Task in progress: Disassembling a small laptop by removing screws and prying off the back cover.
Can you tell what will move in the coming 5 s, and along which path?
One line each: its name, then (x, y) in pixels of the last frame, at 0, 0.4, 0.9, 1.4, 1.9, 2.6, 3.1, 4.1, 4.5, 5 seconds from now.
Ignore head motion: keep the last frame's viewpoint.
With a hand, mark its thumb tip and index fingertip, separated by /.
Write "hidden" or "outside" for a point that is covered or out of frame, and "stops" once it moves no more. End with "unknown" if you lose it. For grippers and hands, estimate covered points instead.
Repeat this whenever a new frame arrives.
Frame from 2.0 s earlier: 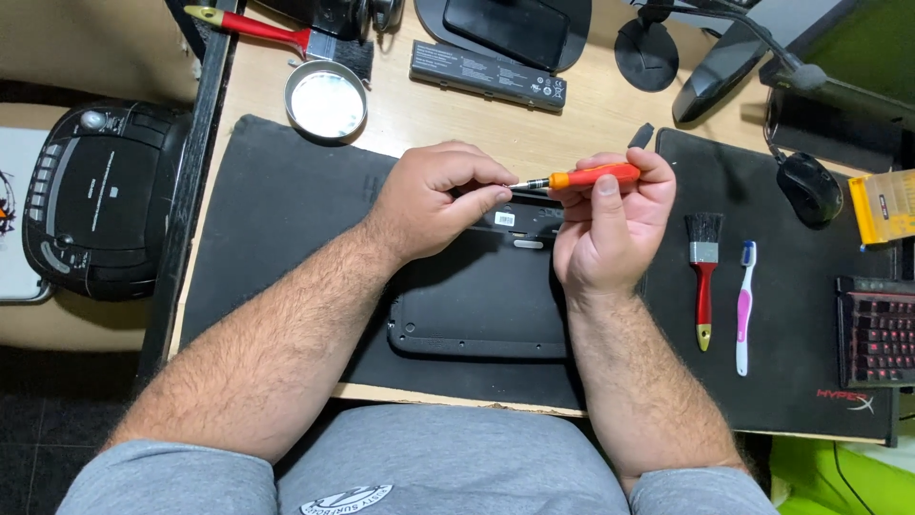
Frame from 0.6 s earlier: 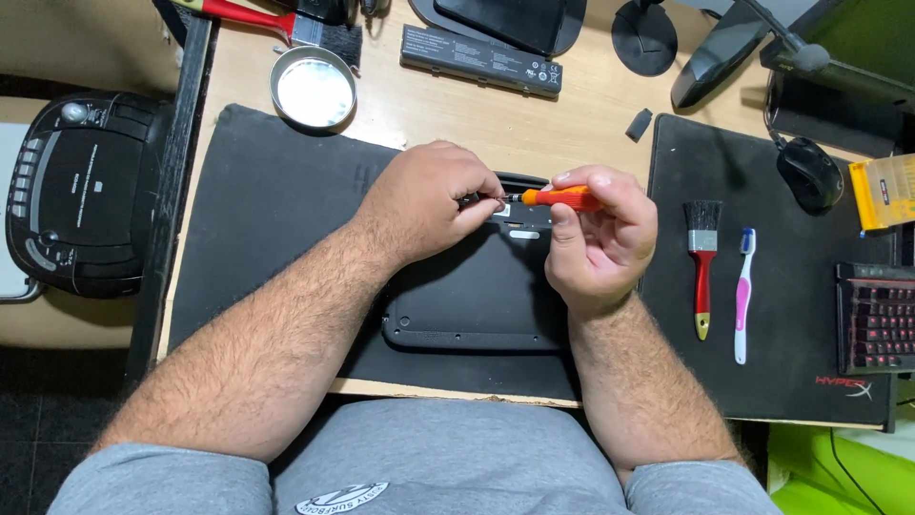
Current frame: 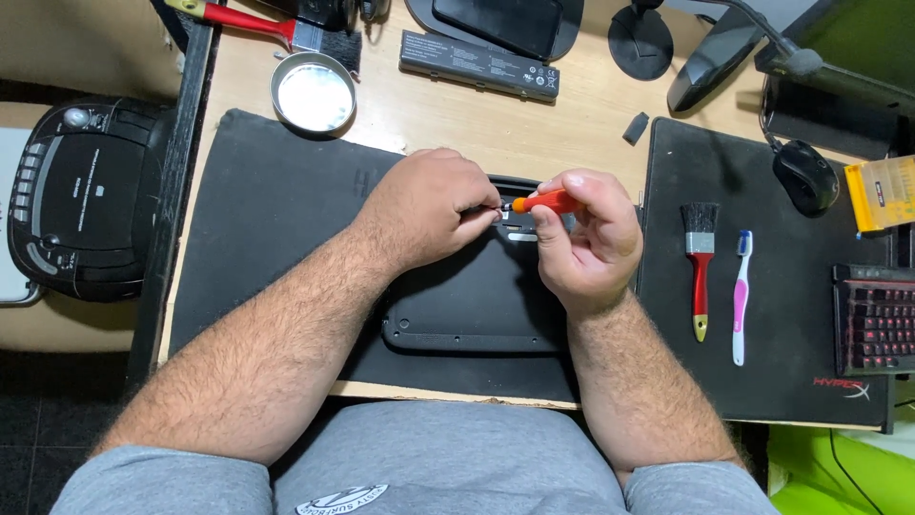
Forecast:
orange and red screwdriver: (543, 203) (551, 201) (466, 175) (455, 173) (450, 175) (443, 177) (431, 177) stops
left hand: (499, 210)/(492, 210) (469, 169)/(476, 150) (413, 176)/(419, 175) (411, 176)/(420, 177) (411, 174)/(421, 177) (411, 177)/(420, 177) (409, 175)/(423, 178) (432, 196)/(425, 195) (430, 191)/(431, 189) (430, 182)/(430, 188)
right hand: (538, 208)/(570, 177) (547, 208)/(585, 177) (460, 184)/(472, 150) (451, 181)/(462, 150) (446, 184)/(453, 152) (416, 186)/(450, 181) (441, 172)/(448, 167) (423, 178)/(436, 180) (435, 172)/(434, 167) (449, 159)/(435, 145)

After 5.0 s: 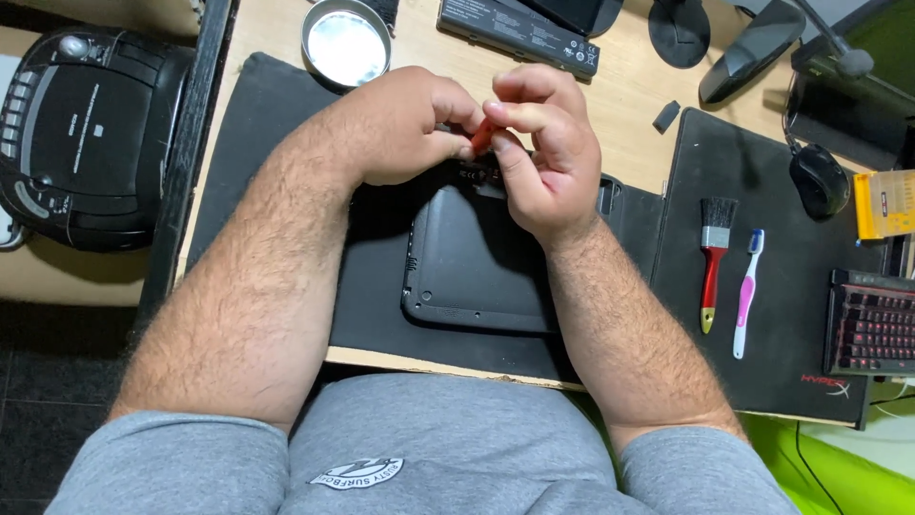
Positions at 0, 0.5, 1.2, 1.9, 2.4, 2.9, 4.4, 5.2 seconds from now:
orange and red screwdriver: (483, 137) (485, 146) (486, 139) (478, 137) (474, 139) (483, 135) (769, 141) (618, 174)
left hand: (469, 152)/(468, 158) (468, 158)/(469, 161) (464, 167)/(500, 137) (439, 146)/(483, 134) (434, 139)/(461, 143) (436, 142)/(463, 142) (505, 149)/(502, 145) (551, 189)/(556, 177)
right hand: (501, 128)/(492, 110) (499, 138)/(495, 126) (458, 143)/(497, 135) (466, 146)/(493, 142) (468, 158)/(483, 134) (469, 156)/(490, 123) (764, 133)/(813, 117) (633, 170)/(665, 151)

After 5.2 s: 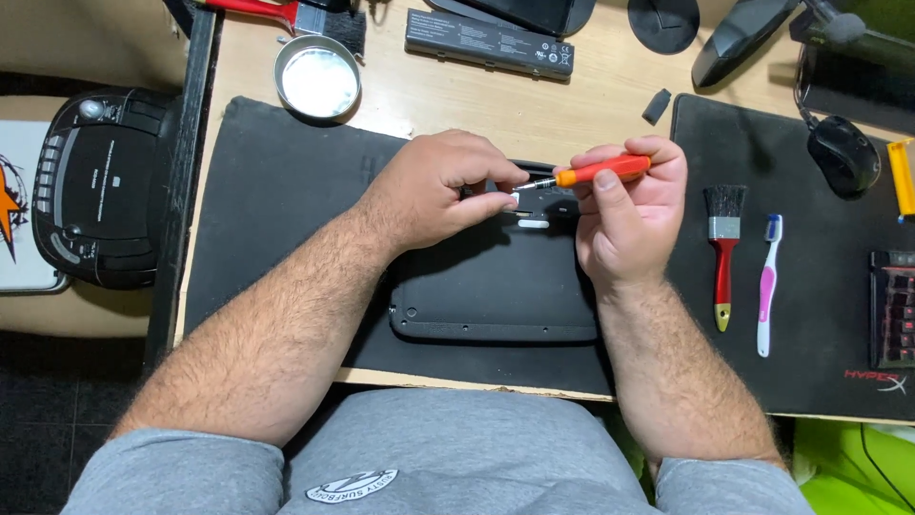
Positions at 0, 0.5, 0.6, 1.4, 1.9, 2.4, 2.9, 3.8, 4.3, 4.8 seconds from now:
orange and red screwdriver: (593, 173) (594, 183) (593, 188) (568, 217) (638, 182) (652, 168) (580, 183) (562, 180) (557, 181) (558, 189)
left hand: (518, 197)/(522, 184) (514, 201)/(513, 199) (514, 202)/(509, 200) (515, 218)/(504, 217) (469, 128)/(480, 128) (448, 121)/(477, 111) (444, 153)/(491, 130) (447, 161)/(492, 142) (461, 166)/(494, 150) (458, 168)/(494, 150)
right hand: (607, 169)/(640, 145) (599, 182)/(643, 158) (594, 189)/(641, 164) (559, 230)/(604, 202) (640, 191)/(709, 164) (655, 178)/(713, 150) (573, 196)/(602, 169) (558, 189)/(578, 168) (565, 187)/(580, 168) (544, 199)/(592, 202)

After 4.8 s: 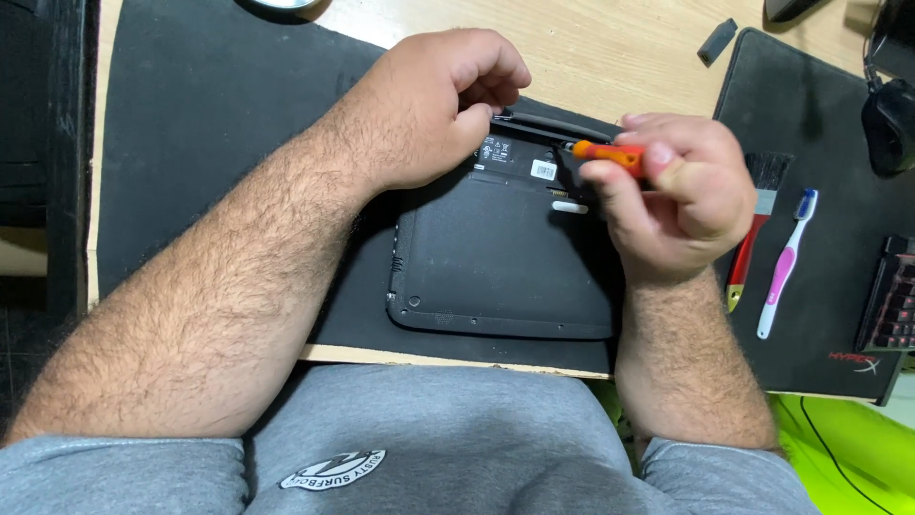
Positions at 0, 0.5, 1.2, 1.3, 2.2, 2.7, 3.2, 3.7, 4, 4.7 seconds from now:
left hand: (471, 107)/(522, 88) (471, 109)/(524, 92) (468, 111)/(521, 98) (470, 109)/(521, 97) (472, 112)/(522, 100) (470, 111)/(522, 99) (469, 114)/(523, 100) (466, 114)/(520, 100) (473, 115)/(523, 99) (495, 132)/(521, 112)
right hand: (586, 166)/(650, 178) (618, 175)/(648, 183) (606, 167)/(652, 156) (596, 168)/(623, 178) (610, 161)/(635, 174) (597, 131)/(667, 144) (585, 151)/(628, 169) (599, 146)/(650, 155) (578, 155)/(614, 158) (583, 154)/(634, 153)

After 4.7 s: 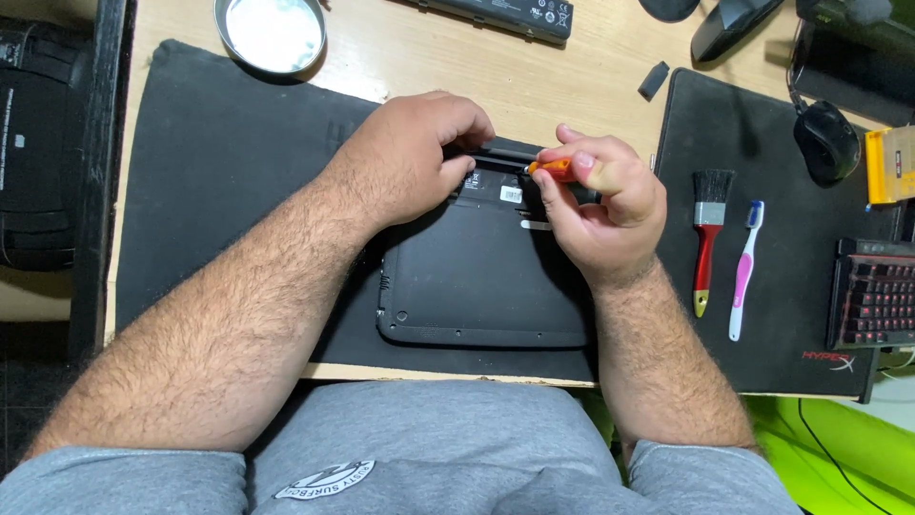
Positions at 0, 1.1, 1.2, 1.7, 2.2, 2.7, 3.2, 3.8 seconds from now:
orange and red screwdriver: (555, 169) (751, 253) (767, 273) (744, 295) (696, 268) (675, 250) (677, 254) hidden
black laptop battery: (495, 13) (495, 13) (495, 13) (495, 13) (495, 13) outside (475, 6) (526, 150)
left hand: (466, 161)/(486, 143) (518, 252)/(498, 184) (517, 248)/(495, 190) (519, 245)/(502, 181) (519, 148)/(506, 130) (463, 27)/outside (434, 28)/(456, 9) (468, 195)/(500, 131)
right hand: (539, 174)/(576, 169) (751, 235)/(802, 246) (776, 264)/(824, 277) (745, 294)/(782, 311) (695, 278)/(690, 287) (668, 281)/(656, 265) (666, 277)/(658, 266) (663, 280)/(691, 252)

